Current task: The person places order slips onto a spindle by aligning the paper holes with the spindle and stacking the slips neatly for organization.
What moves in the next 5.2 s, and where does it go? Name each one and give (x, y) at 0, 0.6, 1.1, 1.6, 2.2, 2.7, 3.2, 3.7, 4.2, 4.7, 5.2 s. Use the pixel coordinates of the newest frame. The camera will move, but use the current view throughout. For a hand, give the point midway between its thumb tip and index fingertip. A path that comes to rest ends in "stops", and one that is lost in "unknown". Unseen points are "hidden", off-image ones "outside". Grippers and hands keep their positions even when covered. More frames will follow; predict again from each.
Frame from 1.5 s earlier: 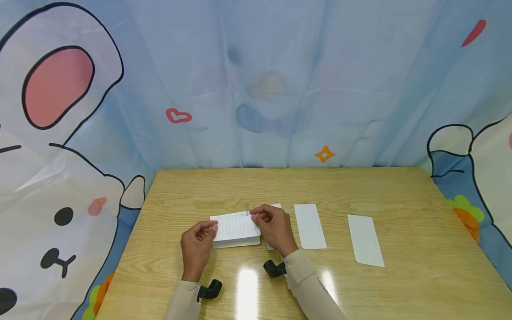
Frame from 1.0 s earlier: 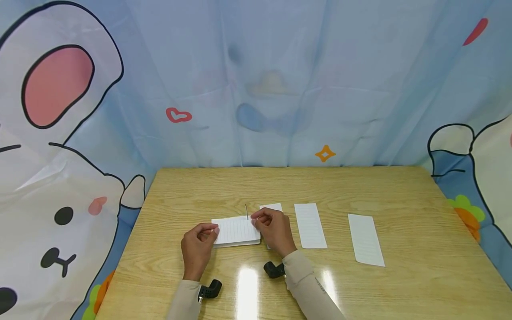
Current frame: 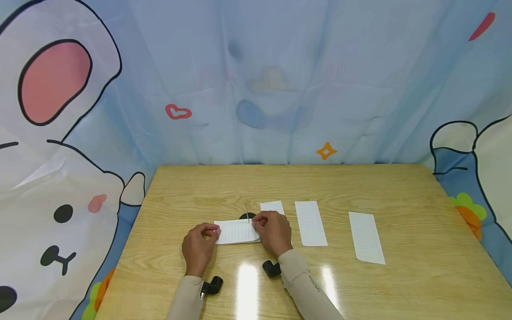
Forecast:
white lined paper slip: (272, 207) (272, 207) (273, 222) (276, 226) (277, 225) (280, 220) (285, 222) (271, 246) (265, 263) (262, 255) (263, 245)
left hand: (235, 226) (234, 228) (234, 227) (234, 228) (236, 230) (238, 231) (248, 231) (263, 235) (266, 242) (262, 239) (258, 236)
right hand: (267, 220) (269, 220) (287, 222) (297, 231) (298, 232) (301, 230) (306, 234) (298, 254) (292, 266) (290, 259) (294, 246)

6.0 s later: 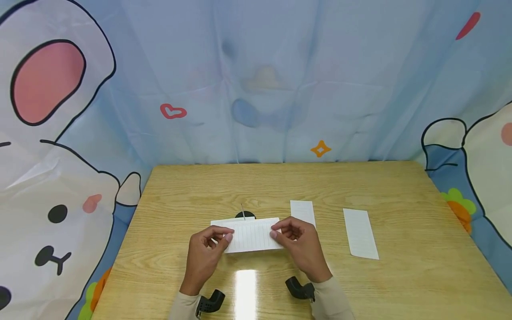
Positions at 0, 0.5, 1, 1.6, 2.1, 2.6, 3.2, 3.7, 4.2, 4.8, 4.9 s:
white lined paper slip: (252, 236) (248, 228) (240, 224) (232, 217) stops
left hand: (248, 230) (242, 224) (235, 220) (227, 214) stops
right hand: (285, 228) (280, 218) (273, 213) (265, 206) (260, 202) (258, 202) (259, 202) (260, 202) (261, 203) stops

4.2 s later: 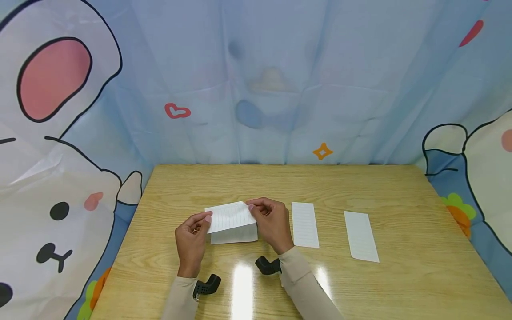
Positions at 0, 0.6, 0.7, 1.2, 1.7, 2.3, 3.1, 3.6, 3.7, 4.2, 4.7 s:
white lined paper slip: (230, 217) (231, 220) (230, 219) (230, 221) (231, 223) (232, 228) (233, 232) stops
left hand: (226, 213) (227, 214) (226, 214) (227, 218) (228, 220) (228, 223) (230, 228) stops
right hand: (263, 204) (263, 206) (262, 208) (263, 208) (264, 207) (264, 212) (265, 218) stops

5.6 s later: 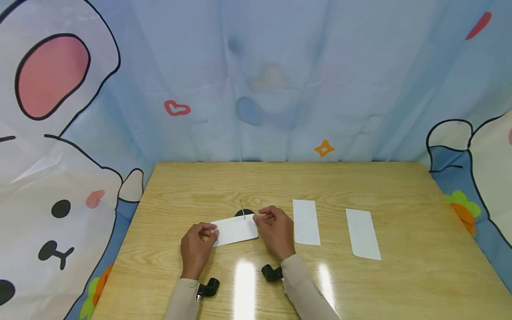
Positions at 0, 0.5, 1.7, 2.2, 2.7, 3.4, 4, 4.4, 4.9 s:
white lined paper slip: (306, 222) (306, 222) (308, 222) (308, 223) (306, 225) (305, 236) (300, 258) (302, 261) (298, 254)
left hand: (232, 227) (244, 230) (280, 234) (283, 235) (285, 236) (286, 236) (290, 239) (292, 245) (289, 241)
right hand: (270, 213) (296, 213) (325, 233) (328, 235) (330, 239) (327, 241) (325, 255) (326, 255) (320, 250)

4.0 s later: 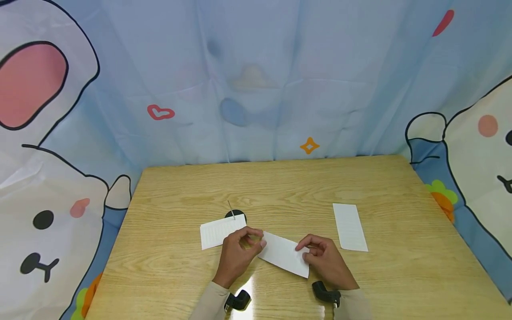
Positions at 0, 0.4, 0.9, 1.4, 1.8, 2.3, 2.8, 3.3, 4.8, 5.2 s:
white lined paper slip: (284, 253) (286, 256) (282, 249) (273, 244) (267, 241) (258, 233) (244, 226) (231, 218) (214, 213) (212, 213)
left hand: (279, 236) (281, 241) (278, 238) (271, 237) (265, 236) (255, 231) (243, 225) (230, 218) (212, 210) (211, 211)
right hand: (313, 250) (315, 250) (309, 245) (303, 241) (298, 235) (289, 226) (276, 219) (264, 212) (246, 196) (245, 197)

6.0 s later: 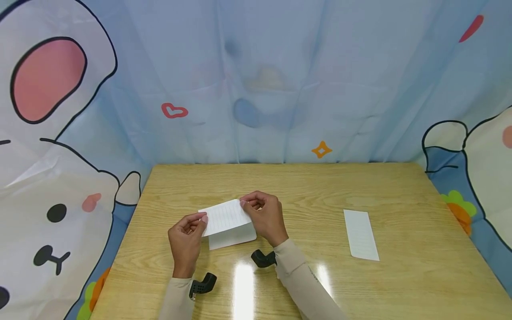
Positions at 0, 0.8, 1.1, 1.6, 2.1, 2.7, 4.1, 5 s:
white lined paper slip: (226, 217) (228, 222) (229, 223) (230, 226) (232, 228) (231, 231) stops
left hand: (223, 213) (224, 217) (227, 218) (228, 221) (229, 224) (230, 226) (228, 228) (234, 226)
right hand: (255, 200) (258, 205) (259, 206) (261, 210) (261, 213) (261, 216) (266, 219) (284, 214)

